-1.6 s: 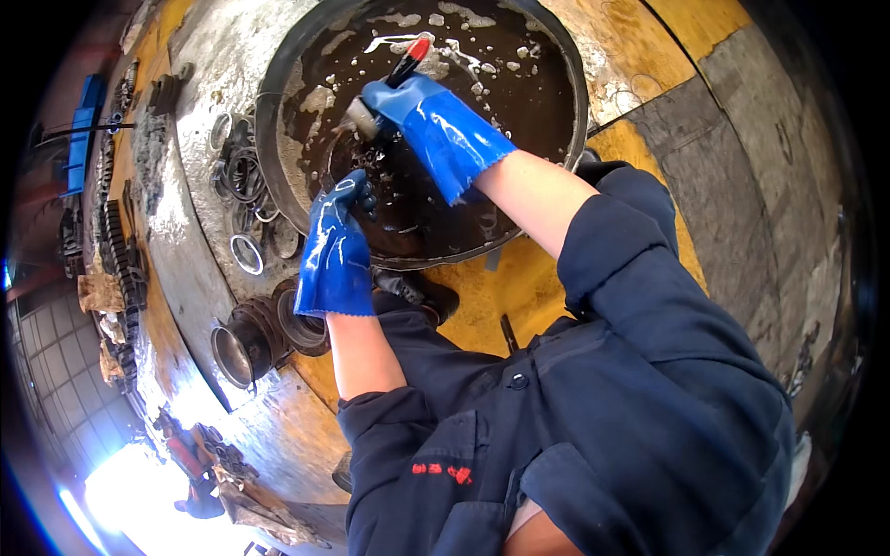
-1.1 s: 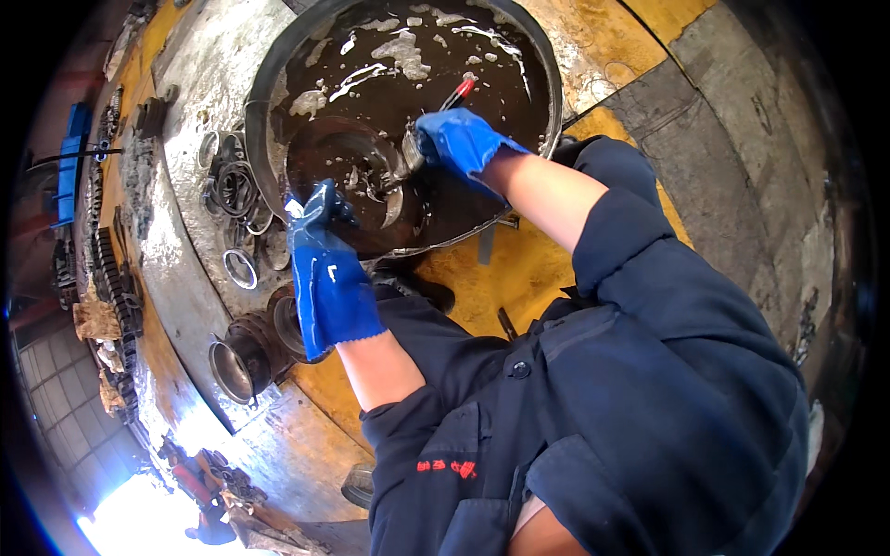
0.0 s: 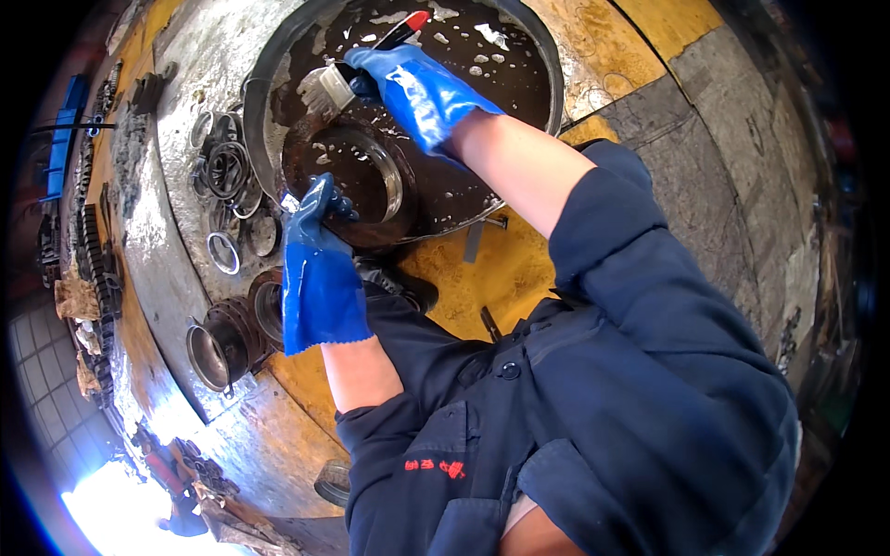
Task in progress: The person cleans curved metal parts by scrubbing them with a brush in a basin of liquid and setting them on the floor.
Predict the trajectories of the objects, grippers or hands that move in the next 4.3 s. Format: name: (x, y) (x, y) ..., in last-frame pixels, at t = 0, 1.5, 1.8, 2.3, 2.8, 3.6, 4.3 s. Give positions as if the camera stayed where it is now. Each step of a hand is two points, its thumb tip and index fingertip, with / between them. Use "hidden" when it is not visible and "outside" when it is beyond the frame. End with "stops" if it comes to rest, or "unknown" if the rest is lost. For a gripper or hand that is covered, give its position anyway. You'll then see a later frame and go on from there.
paintbrush with red-tipped black handle: (362, 65) (413, 156) (405, 125) (431, 80) (396, 88) (390, 100) (436, 95)
thick rusty metal ring: (348, 181) (361, 164) (365, 167) (379, 132) (353, 144) (354, 148) (400, 136)
left hand: (323, 176)/(323, 181) (357, 153)/(356, 155) (355, 152)/(362, 152) (326, 121)/(347, 110) (371, 163)/(373, 151) (344, 164)/(320, 127) (407, 160)/(393, 157)
right hand: (363, 66)/(362, 77) (398, 178)/(398, 174) (399, 136)/(406, 126) (404, 85)/(405, 72) (377, 95)/(376, 89) (375, 103)/(373, 92) (461, 123)/(460, 122)

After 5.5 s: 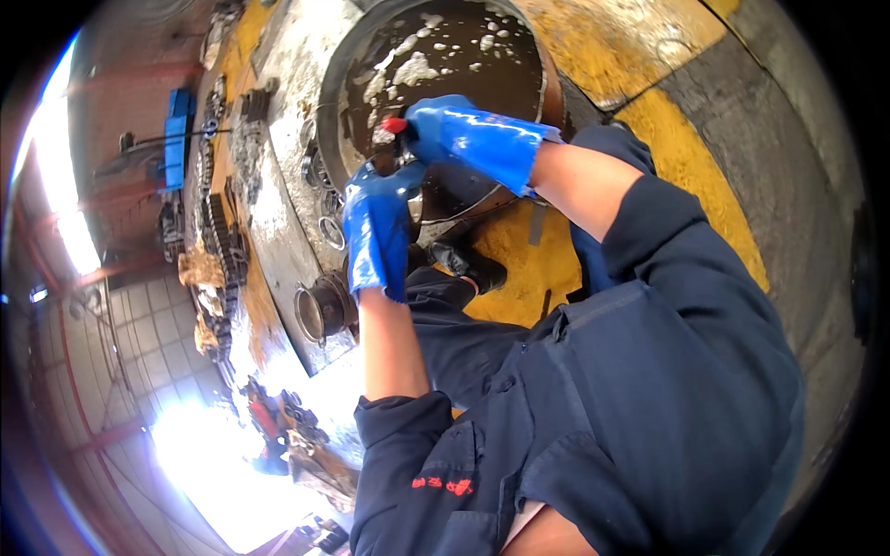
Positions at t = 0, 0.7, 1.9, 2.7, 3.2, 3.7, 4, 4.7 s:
paintbrush with red-tipped black handle: (405, 131) (451, 93) (453, 96) (427, 119) stops
thick rusty metal ring: (394, 164) (423, 117) (423, 119) (407, 133) stops
left hand: (410, 170)/(403, 172) (430, 157)/(413, 150) (427, 158)/(413, 148) (427, 153)/(402, 153) (424, 151)/(405, 155) stops
right hand: (416, 143)/(418, 137) (444, 117)/(450, 117) (449, 115)/(449, 115) (415, 132)/(428, 128) stops

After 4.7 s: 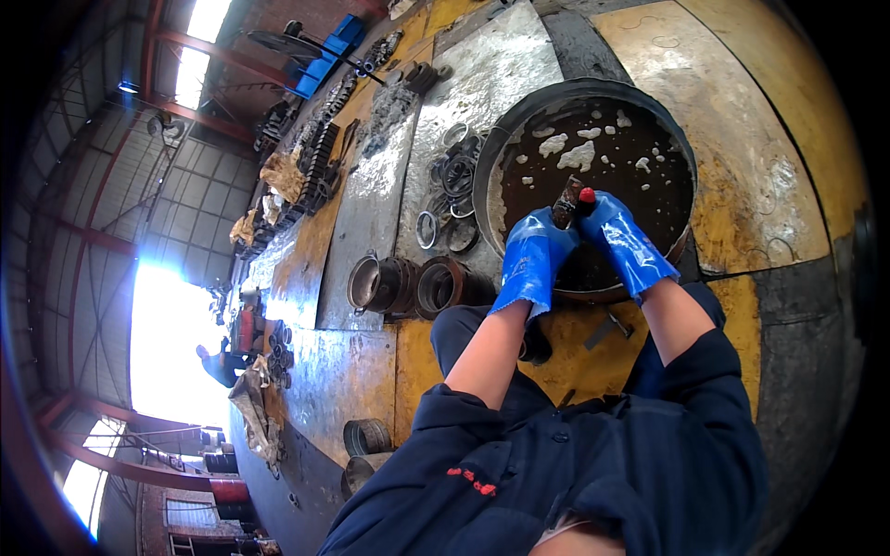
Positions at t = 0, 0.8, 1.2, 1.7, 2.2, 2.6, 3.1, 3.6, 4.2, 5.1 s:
paintbrush with red-tipped black handle: (585, 203) (585, 202) (587, 202) (588, 201) (604, 195) (613, 190) (587, 190) (559, 193) (556, 192) (573, 243)
thick rusty metal ring: (567, 204) (566, 205) (566, 205) (567, 205) (576, 204) (581, 197) (565, 201) (550, 210) (548, 208) (426, 233)
left hand: (574, 227)/(559, 223) (575, 231)/(559, 223) (574, 229)/(560, 225) (579, 231)/(558, 220) (579, 233)/(566, 211) (579, 235)/(566, 213) (579, 226)/(561, 217) (570, 236)/(562, 230) (563, 237)/(554, 228) (425, 237)/(428, 229)
right hand: (570, 207)/(575, 210) (571, 211)/(575, 210) (571, 211)/(576, 210) (572, 208)/(577, 210) (591, 204)/(594, 206) (590, 199)/(593, 198) (577, 213)/(579, 205) (561, 214)/(565, 209) (561, 215)/(562, 211) (562, 241)/(562, 234)

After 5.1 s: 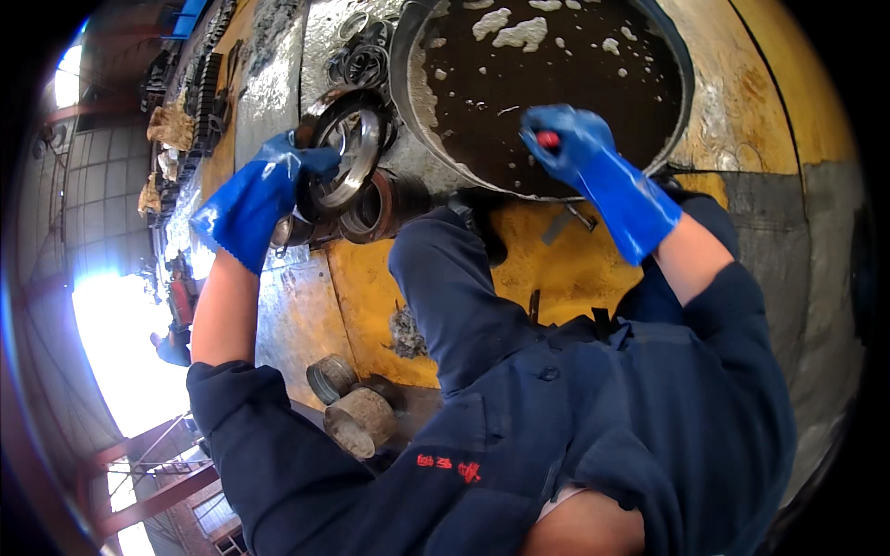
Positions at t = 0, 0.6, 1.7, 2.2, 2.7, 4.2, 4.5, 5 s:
paintbrush with red-tipped black handle: (547, 139) (575, 181) (596, 171) (588, 169) (579, 172) (630, 54) (616, 57) (603, 62)
thick rusty metal ring: (341, 150) (342, 193) (358, 203) (354, 199) (350, 207) hidden hidden hidden
left hand: (340, 156)/(341, 142) (352, 200)/(341, 194) (398, 221)/(384, 213) (380, 211)/(380, 212) (297, 179)/(292, 182) (485, 84)/(473, 82) (484, 86)/(479, 81) (465, 102)/(463, 97)
right hand: (532, 136)/(531, 127) (563, 171)/(557, 159) (578, 169)/(574, 158) (571, 168)/(566, 157) (565, 166)/(563, 154) (619, 53)/(626, 59) (608, 56)/(613, 64) (597, 63)/(602, 68)

